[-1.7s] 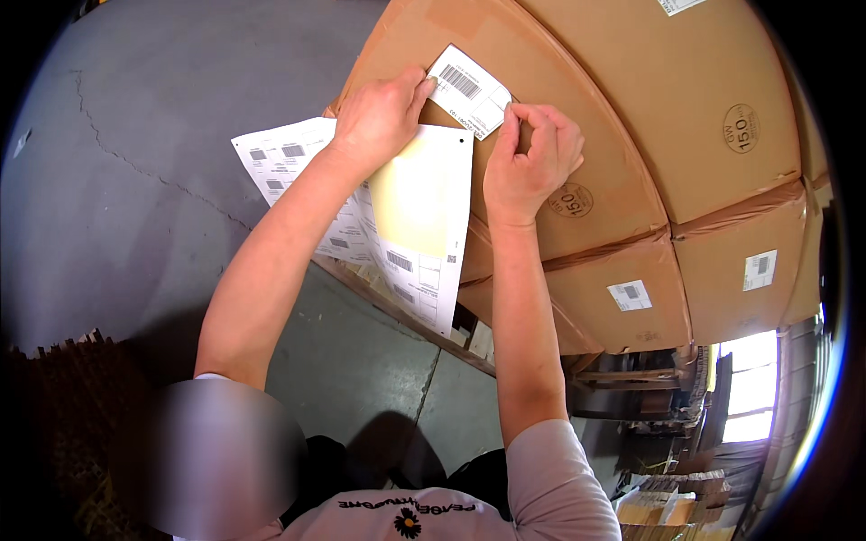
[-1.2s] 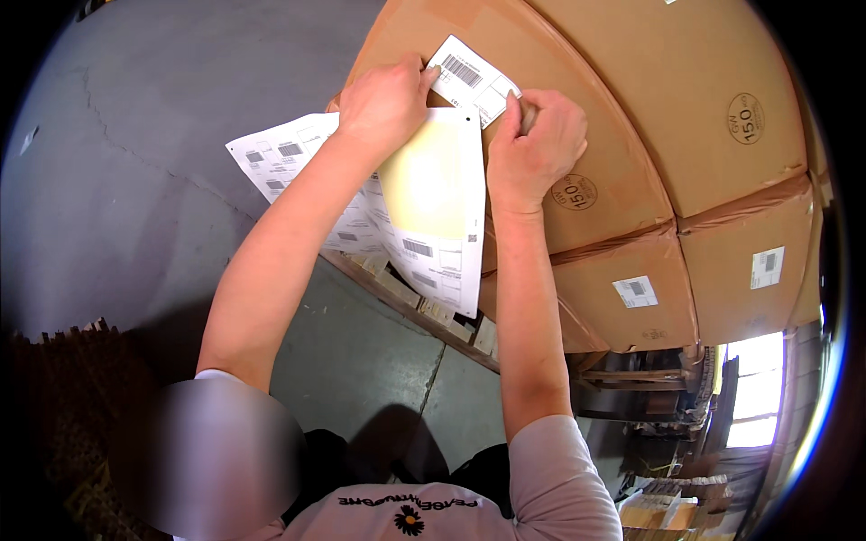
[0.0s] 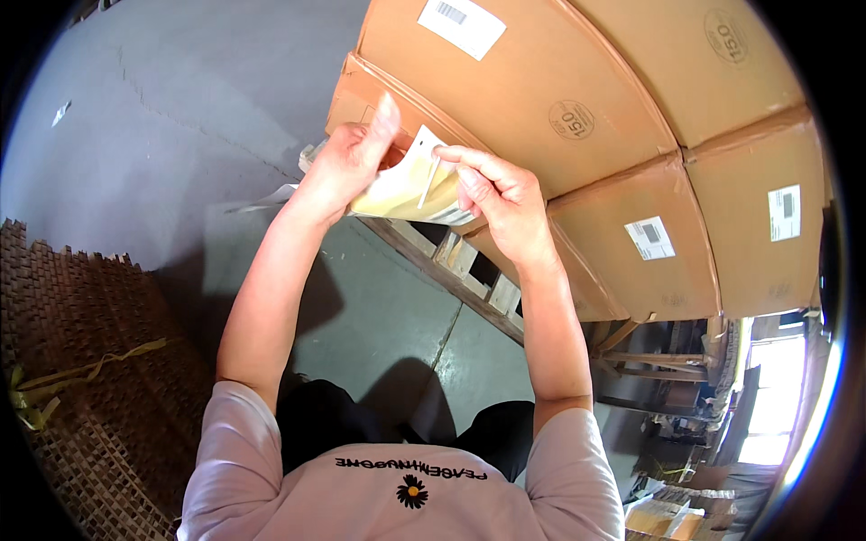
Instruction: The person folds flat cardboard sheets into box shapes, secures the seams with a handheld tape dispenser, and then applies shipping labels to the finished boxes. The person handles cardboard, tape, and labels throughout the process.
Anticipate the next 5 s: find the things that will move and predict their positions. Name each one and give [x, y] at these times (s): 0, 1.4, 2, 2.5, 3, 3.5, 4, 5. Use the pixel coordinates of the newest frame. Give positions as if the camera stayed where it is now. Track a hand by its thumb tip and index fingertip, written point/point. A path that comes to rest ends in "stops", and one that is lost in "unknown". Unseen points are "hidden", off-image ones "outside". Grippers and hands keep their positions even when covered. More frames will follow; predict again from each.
label backing sheet: [403, 189] [428, 306] [461, 334] [460, 323] [458, 314] [427, 313] [419, 321] [409, 336]
white barcode label: hidden [444, 317] [473, 342] [479, 349] [481, 347] [455, 347] [443, 357] [431, 353]
white barcode label: hidden [471, 360] [498, 386] [501, 377] [498, 367] [471, 370] [459, 381] [452, 381]
left hand: [406, 114]/[413, 151] [426, 251]/[416, 216] [452, 257]/[447, 245] [444, 258]/[442, 244] [458, 233]/[451, 232] [430, 233]/[418, 236] [418, 239]/[405, 242] [390, 245]/[380, 255]
right hand: [460, 173]/[439, 158] [542, 266]/[524, 231] [544, 269]/[540, 247] [495, 332]/[491, 308] [498, 327]/[502, 315] [472, 331]/[478, 318] [462, 338]/[468, 325] [453, 327]/[455, 314]

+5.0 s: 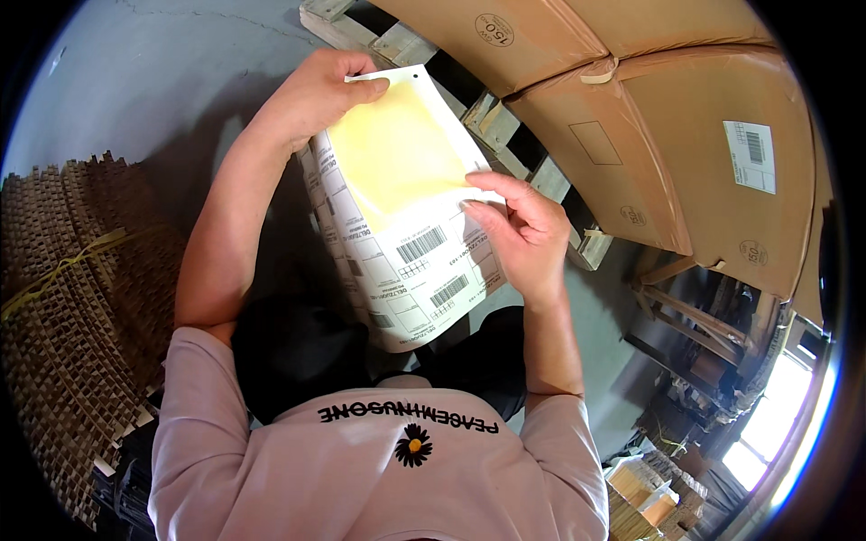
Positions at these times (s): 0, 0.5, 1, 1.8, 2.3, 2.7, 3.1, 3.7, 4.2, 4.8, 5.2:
label backing sheet: [403, 210] [397, 214] [388, 189] [370, 238] [334, 120] [341, 86] [340, 79] [349, 83] [347, 159] [334, 150] [334, 154]
white barcode label: [433, 238] [431, 224] [422, 207] [453, 46] outside outside outside stops
white barcode label: [460, 284] [459, 274] [454, 263] [378, 315] [379, 164] [394, 100] [392, 88] [404, 92] [391, 194] [382, 176] [366, 214]
left hand: [388, 84]/[376, 99] [380, 98]/[371, 110] [358, 95]/[349, 105] [424, 94]/[425, 91] [371, 1]/[364, 14] outside outside outside [366, 60]/[361, 71] [341, 49]/[332, 63] [347, 85]/[339, 91]
right hand: [468, 203]/[472, 183] [465, 189]/[469, 177] [451, 191]/[459, 185] [514, 70]/[524, 65] outside outside outside outside outside outside [475, 152]/[454, 137]

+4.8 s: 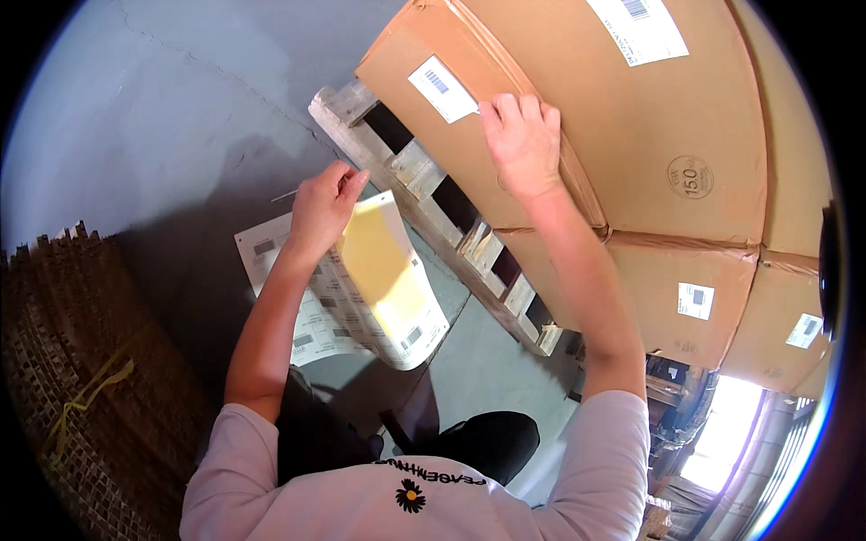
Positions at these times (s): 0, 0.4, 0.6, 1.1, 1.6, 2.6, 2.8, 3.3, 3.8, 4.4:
label backing sheet: [355, 284] [358, 291] [379, 293] [423, 317] [463, 335] [473, 389] [466, 353] [477, 333] [480, 334] [443, 332]
white barcode label: [421, 333] [410, 369] [441, 369] [486, 397] [524, 402] [592, 341] [577, 305] [578, 288] stops
left hand: [368, 176]/[352, 184] [377, 224]/[362, 223] [373, 199]/[363, 199] [403, 214]/[390, 211] [437, 221]/[419, 221] [541, 307]/[525, 307] [531, 268]/[512, 268] [542, 246]/[518, 247] [547, 245]/[519, 242] [478, 268]/[463, 254]
right hand: [492, 124]/[492, 116] [475, 288]/[453, 267] [477, 315]/[470, 274] [472, 357]/[471, 345] [521, 376]/[529, 377] [579, 325]/[582, 321] [568, 291]/[575, 285] [568, 277]/[574, 280] [567, 275]/[572, 279] [556, 295]/[551, 285]

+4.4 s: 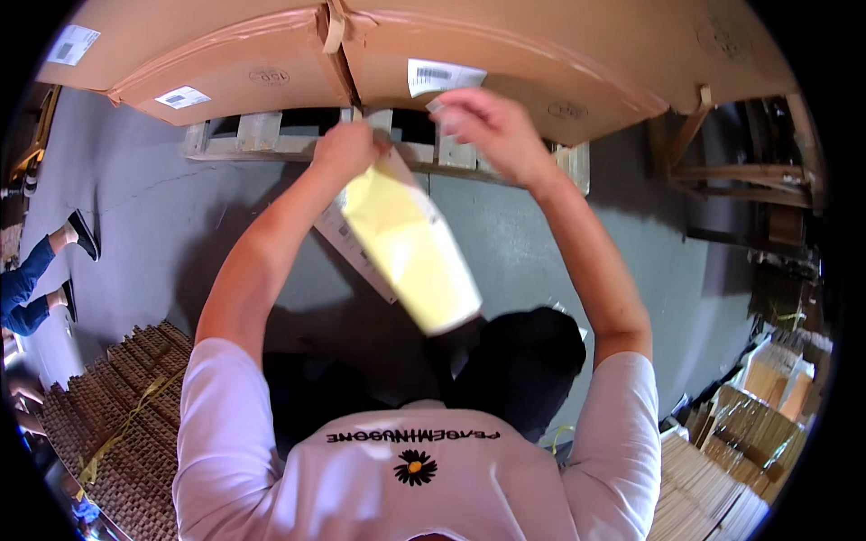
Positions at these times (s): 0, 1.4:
label backing sheet: [402, 237] [408, 536]
left hand: [386, 151]/[367, 149] [284, 495]/[294, 481]
right hand: [447, 114]/[444, 108] outside

